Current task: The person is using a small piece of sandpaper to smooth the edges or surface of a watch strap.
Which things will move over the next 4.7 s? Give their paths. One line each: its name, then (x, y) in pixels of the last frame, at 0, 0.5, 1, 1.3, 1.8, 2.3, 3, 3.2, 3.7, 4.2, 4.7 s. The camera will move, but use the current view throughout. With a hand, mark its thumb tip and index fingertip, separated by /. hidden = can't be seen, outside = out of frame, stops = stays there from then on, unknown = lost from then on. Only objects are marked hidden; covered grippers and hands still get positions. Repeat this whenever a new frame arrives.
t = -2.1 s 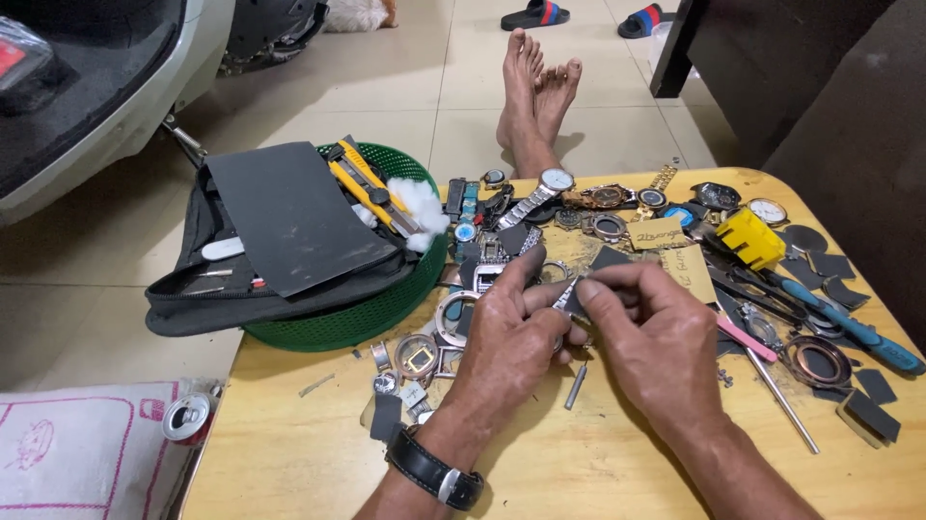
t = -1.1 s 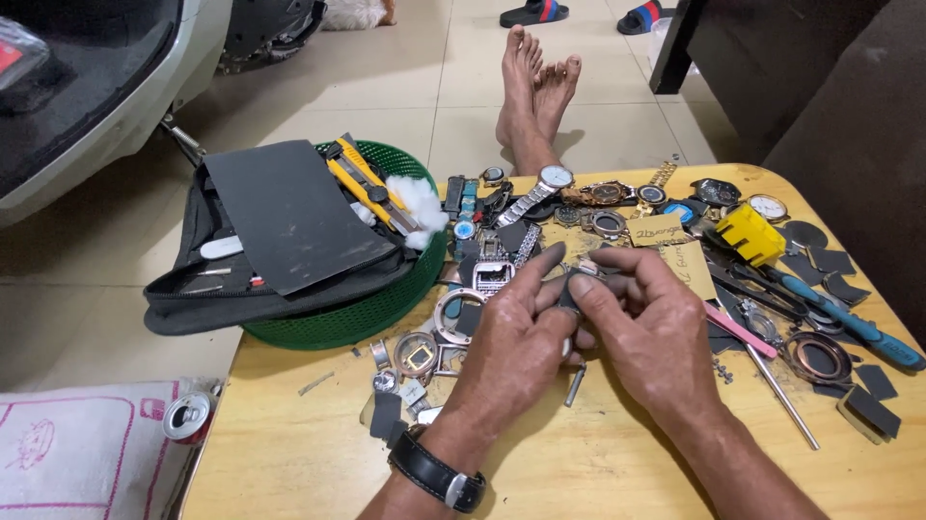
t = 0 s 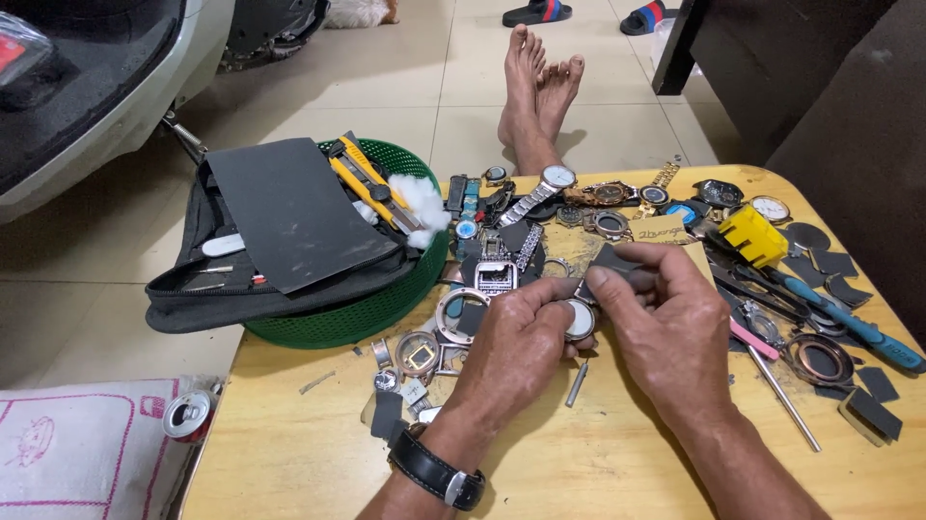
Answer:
silver metal-strap wristwatch: (577, 315) (565, 312) (560, 311) (560, 314) (559, 312) (557, 311) (561, 313) (561, 312) (561, 308) (554, 311) (562, 307)
small dark sandpaper piece: (608, 267) (597, 292) (579, 297) (576, 298) (576, 296) (579, 308) (583, 294) (579, 299) (588, 292) (579, 309) (586, 297)
left hand: (562, 313)/(592, 293) (556, 314)/(568, 260) (554, 314)/(551, 256) (558, 317)/(555, 257) (556, 316)/(546, 246) (550, 314)/(536, 246) stops
right hand: (595, 271)/(612, 251) (590, 290)/(605, 261) (587, 295)/(582, 273) (582, 295)/(578, 271) (584, 297)/(583, 271) (587, 304)/(583, 280) (591, 295)/(591, 270) (588, 302)/(585, 278) (602, 293)/(601, 271) (588, 303)/(588, 279) (596, 294)/(600, 275)

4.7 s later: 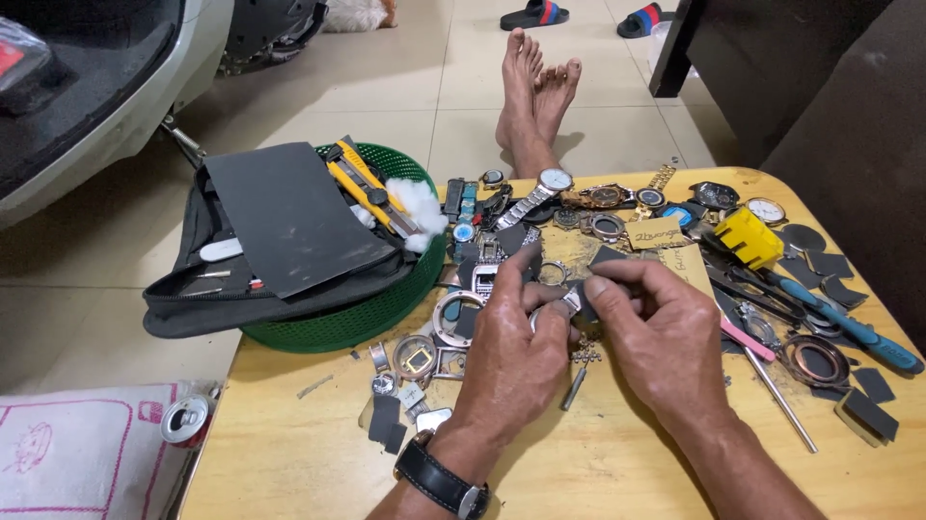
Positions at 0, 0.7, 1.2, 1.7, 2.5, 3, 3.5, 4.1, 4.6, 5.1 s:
silver metal-strap wristwatch: (561, 309) (572, 307) (572, 311) (579, 325) (569, 317) (574, 316) (567, 326) (573, 321) (573, 313) (576, 311)
small dark sandpaper piece: (586, 299) (601, 281) (593, 286) (594, 285) (597, 273) (602, 273) (586, 295) (601, 273) (601, 271) (595, 283)
left hand: (554, 311)/(535, 245) (562, 317)/(539, 241) (561, 323)/(541, 243) (570, 321)/(595, 307) (565, 310)/(588, 302) (568, 311)/(594, 302) (561, 301)/(587, 300) (575, 314)/(588, 302) (569, 309)/(587, 288) (576, 304)/(577, 274)
right hand: (595, 296)/(599, 277) (607, 288)/(610, 277) (597, 293)/(600, 280) (596, 290)/(598, 278) (599, 286)/(603, 278) (600, 286)/(606, 277) (591, 281)/(592, 280) (609, 278)/(611, 272) (611, 277)/(616, 272) (601, 291)/(609, 267)

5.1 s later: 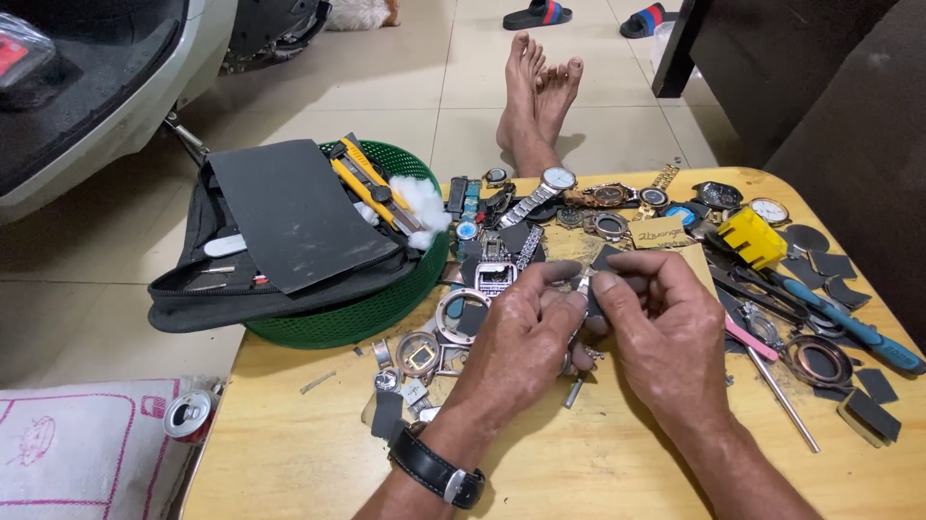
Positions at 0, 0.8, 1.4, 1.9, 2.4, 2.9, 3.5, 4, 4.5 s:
left hand: (578, 302)/(578, 272) (576, 308)/(595, 303) (576, 303)/(596, 303) (583, 305)/(594, 313) (578, 306)/(591, 315) (577, 302)/(591, 311) (579, 303)/(594, 287) (569, 311)/(594, 298) (572, 309)/(592, 297)
right hand: (602, 289)/(611, 266) (615, 271)/(622, 260) (591, 293)/(594, 279) (598, 287)/(609, 260) (597, 288)/(598, 265) (599, 286)/(612, 261) (602, 290)/(616, 260) (609, 274)/(615, 269) (604, 278)/(610, 272)

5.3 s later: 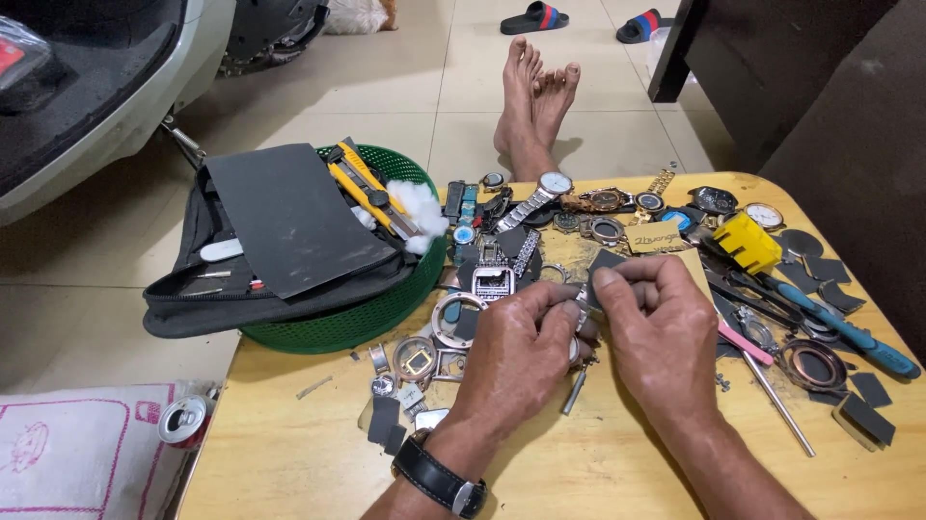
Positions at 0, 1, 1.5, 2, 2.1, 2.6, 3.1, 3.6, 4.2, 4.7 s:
silver metal-strap wristwatch: (576, 332) (572, 335) (582, 338) (578, 335) (579, 333) (576, 334) (582, 332) (577, 330) (575, 326) (589, 319)
small dark sandpaper piece: (599, 277) (586, 297) (597, 284) (582, 302) (599, 279) (589, 298) (602, 274) (587, 301) (596, 285) (602, 285)
left hand: (576, 317)/(590, 308) (562, 308)/(582, 297) (570, 320)/(590, 308) (569, 314)/(586, 301) (570, 315)/(580, 298) (565, 311)/(583, 298) (567, 316)/(592, 303) (562, 315)/(564, 255) (564, 307)/(556, 264) (584, 332)/(572, 273)

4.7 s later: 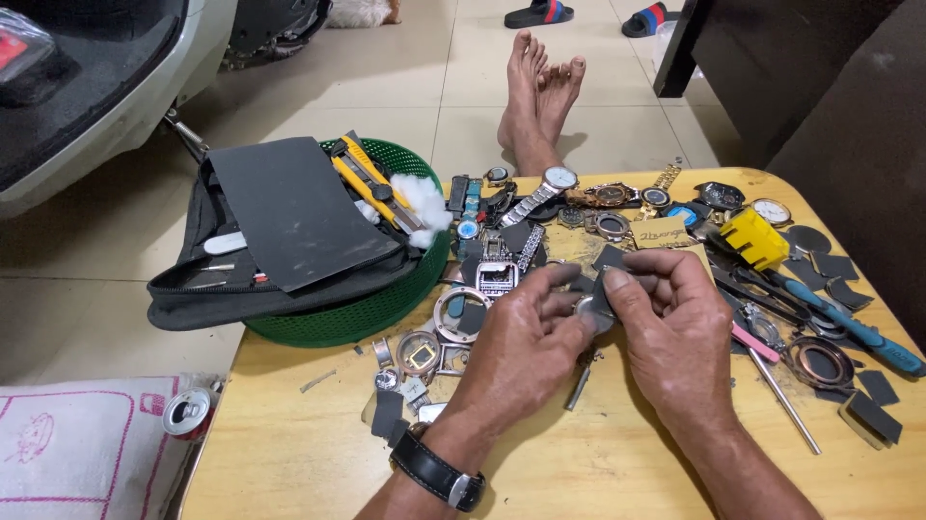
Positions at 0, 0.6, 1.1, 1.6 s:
silver metal-strap wristwatch: (592, 315) (596, 320) (579, 329) (587, 327)
small dark sandpaper piece: (605, 282) (610, 269) (593, 301) (601, 279)
left hand: (587, 328)/(575, 269) (579, 326)/(573, 268) (583, 277)/(605, 310) (581, 291)/(602, 297)
right hand: (616, 287)/(629, 263) (621, 277)/(637, 259) (599, 293)/(595, 273) (605, 282)/(613, 266)

